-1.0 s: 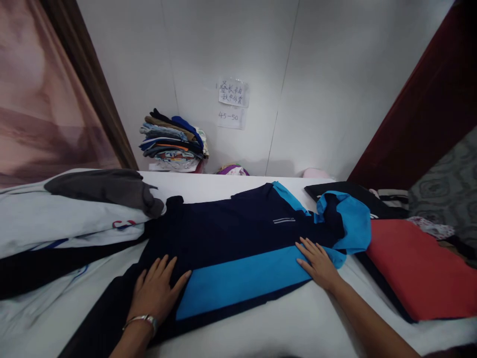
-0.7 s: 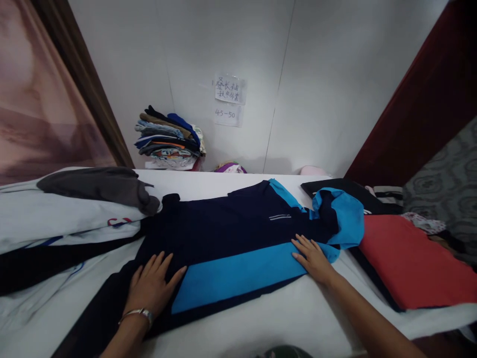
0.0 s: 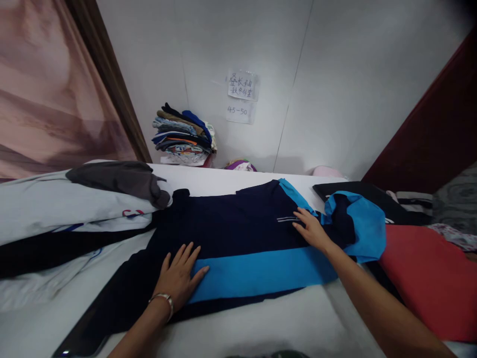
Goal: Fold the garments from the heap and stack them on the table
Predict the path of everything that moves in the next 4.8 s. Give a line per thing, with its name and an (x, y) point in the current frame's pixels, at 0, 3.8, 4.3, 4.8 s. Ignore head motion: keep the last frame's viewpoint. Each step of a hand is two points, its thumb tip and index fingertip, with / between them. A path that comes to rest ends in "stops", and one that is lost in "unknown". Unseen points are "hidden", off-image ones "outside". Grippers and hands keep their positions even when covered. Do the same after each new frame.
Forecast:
navy and bright blue hooded jacket: (246, 239) (269, 254) (267, 260) (254, 256)
left hand: (204, 268)/(200, 248) (147, 267)/(167, 251) (230, 242)/(234, 235) (252, 241)/(266, 236)

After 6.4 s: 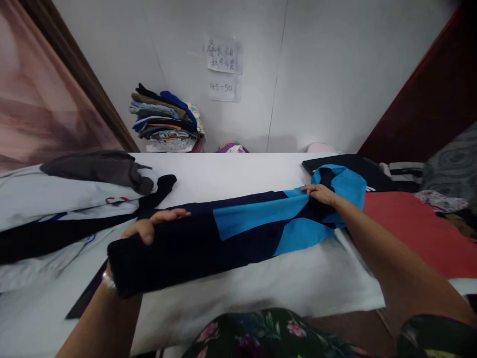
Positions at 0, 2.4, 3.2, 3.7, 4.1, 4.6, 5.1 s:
navy and bright blue hooded jacket: (238, 231) (240, 228) (231, 245) stops
left hand: (145, 236)/(163, 237) (175, 219)/(169, 211) (182, 245)/(197, 225) (170, 246)/(185, 231) (170, 251)/(184, 234) (191, 222)/(193, 211) (206, 222)/(200, 209)
right hand: (313, 196)/(309, 198) (299, 183)/(300, 181) (268, 234)/(254, 222) (270, 240)/(254, 234) (271, 243)/(255, 238) (262, 252)/(253, 241) (265, 219)/(261, 207)

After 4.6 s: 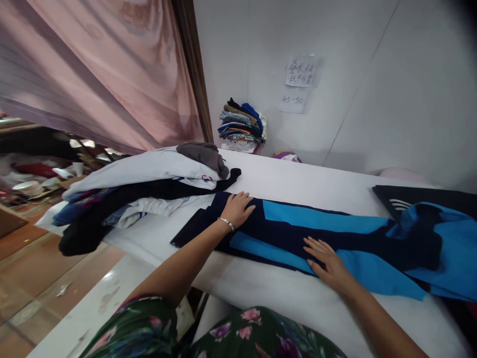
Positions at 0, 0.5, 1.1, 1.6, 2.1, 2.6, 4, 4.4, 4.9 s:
navy and bright blue hooded jacket: (302, 237) (302, 237) (302, 237) (302, 237) (289, 228) (289, 228) (278, 234) (273, 232) (273, 232)
left hand: (252, 208)/(254, 199) (259, 213)/(255, 200) (259, 212)/(254, 199) (259, 211)/(255, 199) (258, 211)/(255, 200) (259, 212)/(255, 200) (276, 213)/(276, 212) (302, 233)/(300, 214) (290, 232)/(286, 214)
right hand: (308, 261)/(300, 247) (320, 229)/(317, 216) (345, 221)/(353, 215) (356, 226)/(358, 216) outside/(472, 234) (338, 245)/(326, 233) (352, 271)/(352, 255) (350, 215)/(358, 203) (330, 215)/(335, 207)

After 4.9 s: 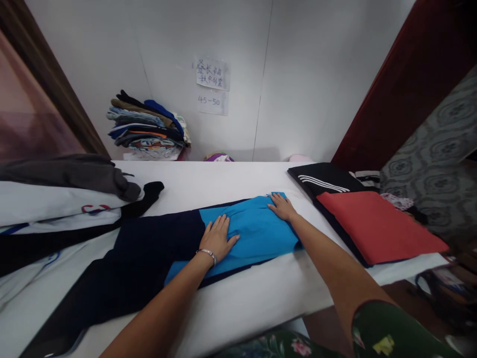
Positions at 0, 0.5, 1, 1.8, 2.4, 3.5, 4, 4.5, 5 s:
navy and bright blue hooded jacket: (212, 239) (212, 239) (212, 239) (212, 239) (212, 239) (231, 241) (215, 241) stops
left hand: (238, 235)/(230, 219) (234, 234)/(230, 219) (232, 232)/(229, 219) (231, 236)/(230, 221) (240, 237)/(232, 221) (142, 240)/(129, 235) (234, 233)/(230, 219) stops
right hand: (267, 204)/(269, 195) (290, 219)/(286, 211) (304, 225)/(298, 216) (244, 234)/(241, 219) (243, 233)/(238, 219) (237, 243)/(233, 226) (237, 242)/(233, 224) (267, 192)/(272, 180) (265, 201)/(264, 194)

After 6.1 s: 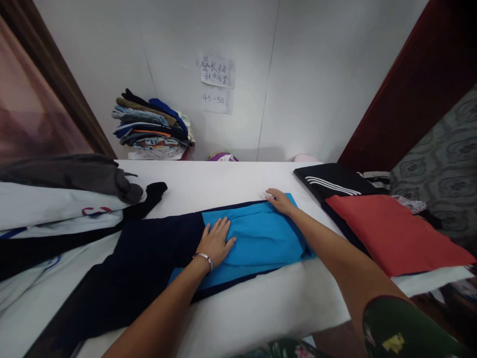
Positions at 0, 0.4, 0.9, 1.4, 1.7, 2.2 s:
right hand: (267, 197)/(265, 191) (273, 204)/(272, 197) (294, 222)/(288, 213) (310, 250)/(308, 226) (269, 232)/(265, 211) (247, 238)/(245, 223)

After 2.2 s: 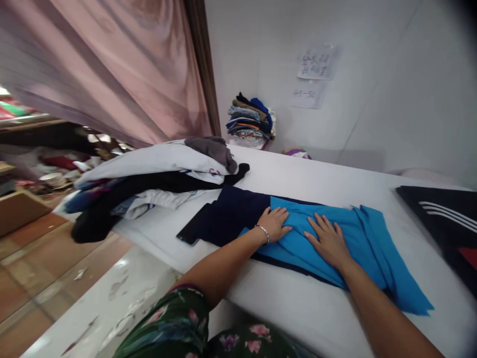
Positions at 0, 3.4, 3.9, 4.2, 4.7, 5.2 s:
navy and bright blue hooded jacket: (287, 231) (351, 238) (354, 236) (348, 237) (342, 241) (342, 241)
left hand: (293, 228)/(291, 214) (351, 230)/(342, 210) (359, 234)/(346, 212) (355, 244)/(348, 222) (346, 230)/(336, 215) (319, 196)/(309, 197)

